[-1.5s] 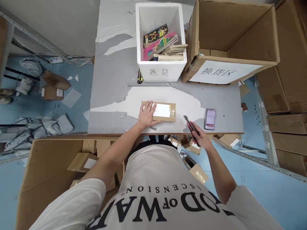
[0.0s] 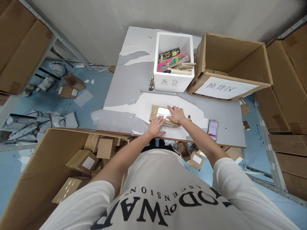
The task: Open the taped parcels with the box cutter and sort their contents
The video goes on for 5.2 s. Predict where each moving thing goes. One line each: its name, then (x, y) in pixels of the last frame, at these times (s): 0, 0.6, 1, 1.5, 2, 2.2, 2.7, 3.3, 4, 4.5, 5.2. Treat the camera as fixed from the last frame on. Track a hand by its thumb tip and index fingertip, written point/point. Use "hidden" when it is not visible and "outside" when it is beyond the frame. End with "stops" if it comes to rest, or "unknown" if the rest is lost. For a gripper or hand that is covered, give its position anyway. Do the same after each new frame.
small brown cardboard parcel: (165, 116) (167, 115) (165, 116) (166, 113) (166, 113) (167, 113) (166, 116) (166, 113) (166, 115) (166, 113) (165, 110)
small clear plastic bag: hidden hidden hidden hidden hidden hidden (163, 113) (163, 113) (163, 113) (163, 113) (171, 100)
left hand: (166, 132)/(166, 120) (165, 133)/(165, 120) (163, 134)/(165, 119) (163, 132)/(165, 118) (152, 123)/(155, 106) (153, 123)/(155, 107) (153, 121)/(154, 108) (161, 119)/(160, 118) (159, 129)/(153, 109) (162, 125)/(149, 108) (162, 121)/(149, 106)
right hand: (167, 116)/(167, 106) (166, 113)/(167, 107) (166, 112)/(163, 109) (170, 100)/(173, 101) (156, 119)/(158, 110) (152, 118)/(155, 113) (160, 130)/(155, 123) (170, 121)/(167, 122) (171, 128)/(181, 117) (176, 121)/(180, 113) (177, 109)/(178, 106)

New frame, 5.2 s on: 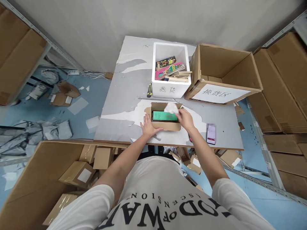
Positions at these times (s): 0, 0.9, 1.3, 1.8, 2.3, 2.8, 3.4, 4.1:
small brown cardboard parcel: (165, 117) (166, 115) (166, 114) (165, 112) (164, 108) (166, 103) (167, 106) (167, 106)
green and white product box: (165, 116) (163, 115) (162, 114) (163, 110) (175, 95) (173, 127) stops
right hand: (177, 116)/(177, 113) (169, 116)/(166, 113) (174, 118)/(172, 114) (168, 117)/(169, 111) (181, 109)/(183, 96) (171, 134)/(170, 127) (169, 128)/(168, 121) (174, 119)/(173, 113)

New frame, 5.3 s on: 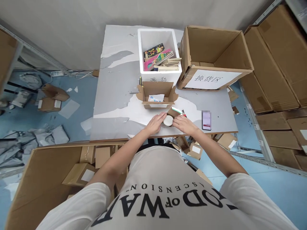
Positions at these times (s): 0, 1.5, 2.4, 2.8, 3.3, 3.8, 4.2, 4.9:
green and white product box: (170, 119) (165, 119) (163, 121) (162, 119) (160, 116) (158, 113) stops
pale green bottle: (168, 120) (167, 118) (169, 105) (164, 104) (170, 108) (173, 108) (170, 109) (172, 107)
left hand: (161, 124)/(167, 115) (168, 126)/(164, 113) (170, 127)/(159, 109) (171, 124)/(165, 109) (175, 128)/(161, 111) (160, 126)/(165, 120) (169, 131)/(158, 120) (168, 130)/(160, 120)
right hand: (174, 123)/(173, 126) (172, 124)/(163, 115) (179, 119)/(179, 106) (156, 130)/(155, 123) (177, 92)/(176, 86) (190, 92)/(179, 84) (190, 91)/(183, 91) (191, 88)/(177, 85)

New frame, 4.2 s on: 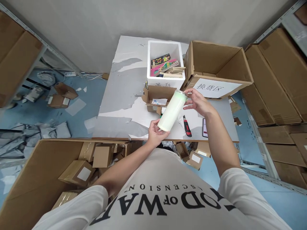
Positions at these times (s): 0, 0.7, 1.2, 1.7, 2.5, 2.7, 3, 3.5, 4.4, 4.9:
green and white product box: (161, 111) (161, 111) (161, 111) (163, 120) (165, 120) (165, 121) (166, 120) (164, 121) (164, 120) (165, 123)
pale green bottle: (172, 111) (174, 109) (174, 109) (181, 107) (169, 120) (167, 121) (167, 123) hidden hidden hidden
left hand: (170, 132)/(160, 121) (169, 131)/(162, 121) (172, 134)/(161, 121) (168, 121)/(160, 107) (169, 130)/(166, 117) (168, 130)/(165, 117) (168, 131)/(165, 118) (166, 130)/(163, 122) (165, 130)/(159, 117) (165, 132)/(163, 118)
right hand: (191, 95)/(186, 95) (193, 92)/(180, 89) (187, 96)/(184, 90) (195, 110)/(199, 97) (173, 126)/(171, 117) (171, 127)/(169, 120) (167, 128)/(165, 123) (167, 128)/(168, 118) (165, 128)/(165, 123) (167, 132)/(164, 125)

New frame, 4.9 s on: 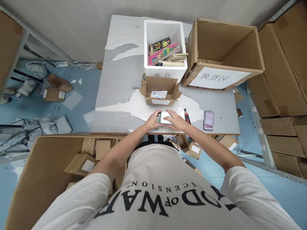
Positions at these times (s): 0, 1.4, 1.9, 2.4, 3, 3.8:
small brown cardboard parcel: (160, 91) (160, 91) (160, 91) (159, 91) (161, 108) (160, 111)
green and white product box: (165, 118) (226, 66) (232, 67) (239, 67) (239, 67) hidden
left hand: (165, 126)/(162, 113) (157, 117)/(153, 111) (149, 106)/(144, 101) (150, 105)/(148, 101) (147, 116)/(145, 112) (147, 127)/(146, 120)
right hand: (166, 127)/(163, 120) (226, 63)/(231, 66) unknown

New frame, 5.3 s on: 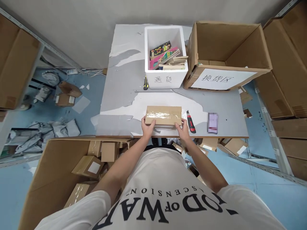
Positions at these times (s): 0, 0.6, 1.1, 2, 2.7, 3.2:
red and black box cutter: (190, 122) (190, 122) (190, 122) hidden (165, 113) (191, 116)

